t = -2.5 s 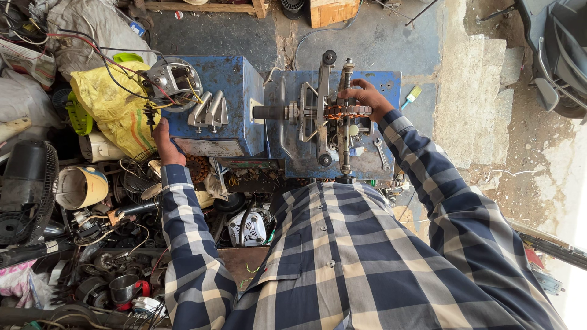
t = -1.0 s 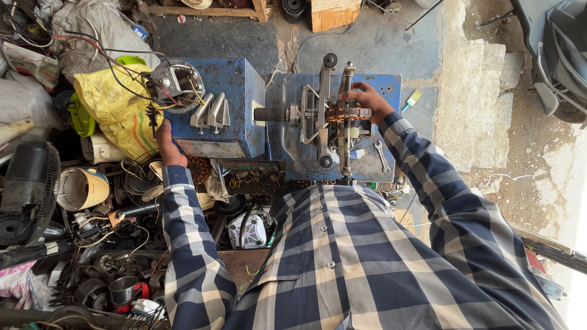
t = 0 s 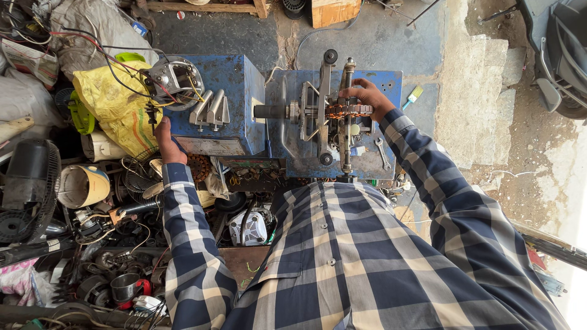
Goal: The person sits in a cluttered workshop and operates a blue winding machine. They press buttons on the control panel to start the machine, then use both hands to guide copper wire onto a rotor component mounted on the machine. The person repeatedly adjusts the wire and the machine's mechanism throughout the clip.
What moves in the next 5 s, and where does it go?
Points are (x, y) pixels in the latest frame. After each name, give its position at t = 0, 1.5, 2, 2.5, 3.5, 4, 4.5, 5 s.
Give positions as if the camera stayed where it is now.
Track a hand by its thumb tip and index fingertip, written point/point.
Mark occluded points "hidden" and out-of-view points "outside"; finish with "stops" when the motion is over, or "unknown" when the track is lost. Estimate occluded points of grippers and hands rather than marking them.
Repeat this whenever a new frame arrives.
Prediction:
left hand: (164, 120)/(165, 117) (165, 123)/(167, 118) (165, 122)/(165, 120) (166, 123)/(166, 119) (164, 124)/(166, 120) (165, 124)/(166, 120) (167, 114)/(168, 110) (167, 107)/(171, 102)

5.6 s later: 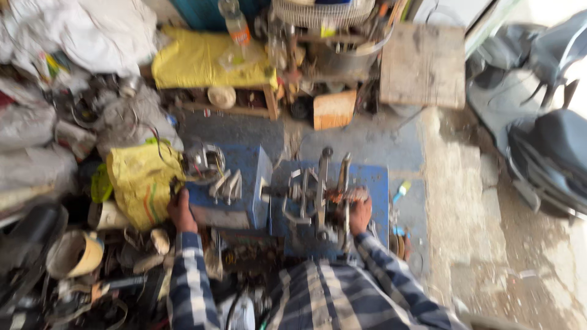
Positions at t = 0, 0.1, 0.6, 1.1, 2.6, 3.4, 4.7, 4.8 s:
copper-wound rotor core: (348, 195) (355, 206) (355, 207) (357, 198) (356, 204) (346, 202) stops
left hand: (185, 187)/(183, 182) (182, 195)/(176, 192) (328, 207)/(333, 194) (348, 217)/(348, 217) (348, 163)/(350, 163) (347, 161)/(347, 160) (181, 228)/(152, 238) (202, 231)/(173, 244)
right hand: (337, 202)/(358, 187) (342, 209)/(360, 195) (358, 203)/(360, 196) (357, 216)/(356, 207) (361, 208)/(370, 202) (352, 200)/(347, 198) (356, 183)/(351, 181) (354, 180)/(350, 180)

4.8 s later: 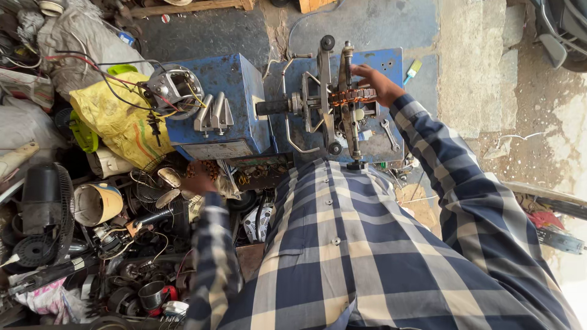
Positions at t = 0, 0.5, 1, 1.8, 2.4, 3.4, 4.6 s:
left hand: (197, 154)/(172, 172) (275, 159)/(280, 166) (286, 162)/(280, 164) (167, 129)/(168, 125) (176, 134)/(179, 128) (165, 115)/(167, 109) (163, 116)/(165, 109)
right hand: (357, 68)/(352, 69) (345, 81)/(349, 70) (343, 82)/(347, 71) (342, 85)/(343, 71) (347, 106)/(332, 90) (336, 83)/(340, 67) (336, 80)/(340, 64)

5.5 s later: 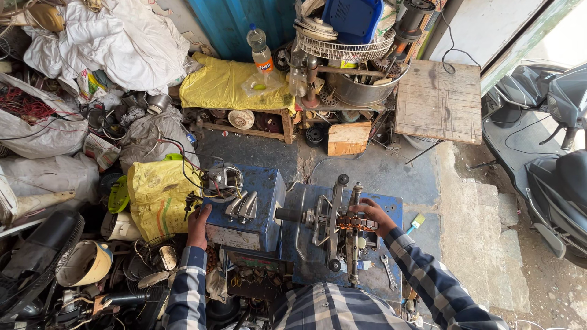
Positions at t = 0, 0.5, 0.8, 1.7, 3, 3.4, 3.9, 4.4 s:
left hand: (210, 205)/(212, 203) (211, 203)/(213, 202) (211, 203)/(212, 201) (211, 204)/(212, 202) (208, 208)/(209, 207) (205, 214)/(203, 215) (205, 216)/(201, 216) (206, 214)/(208, 215)

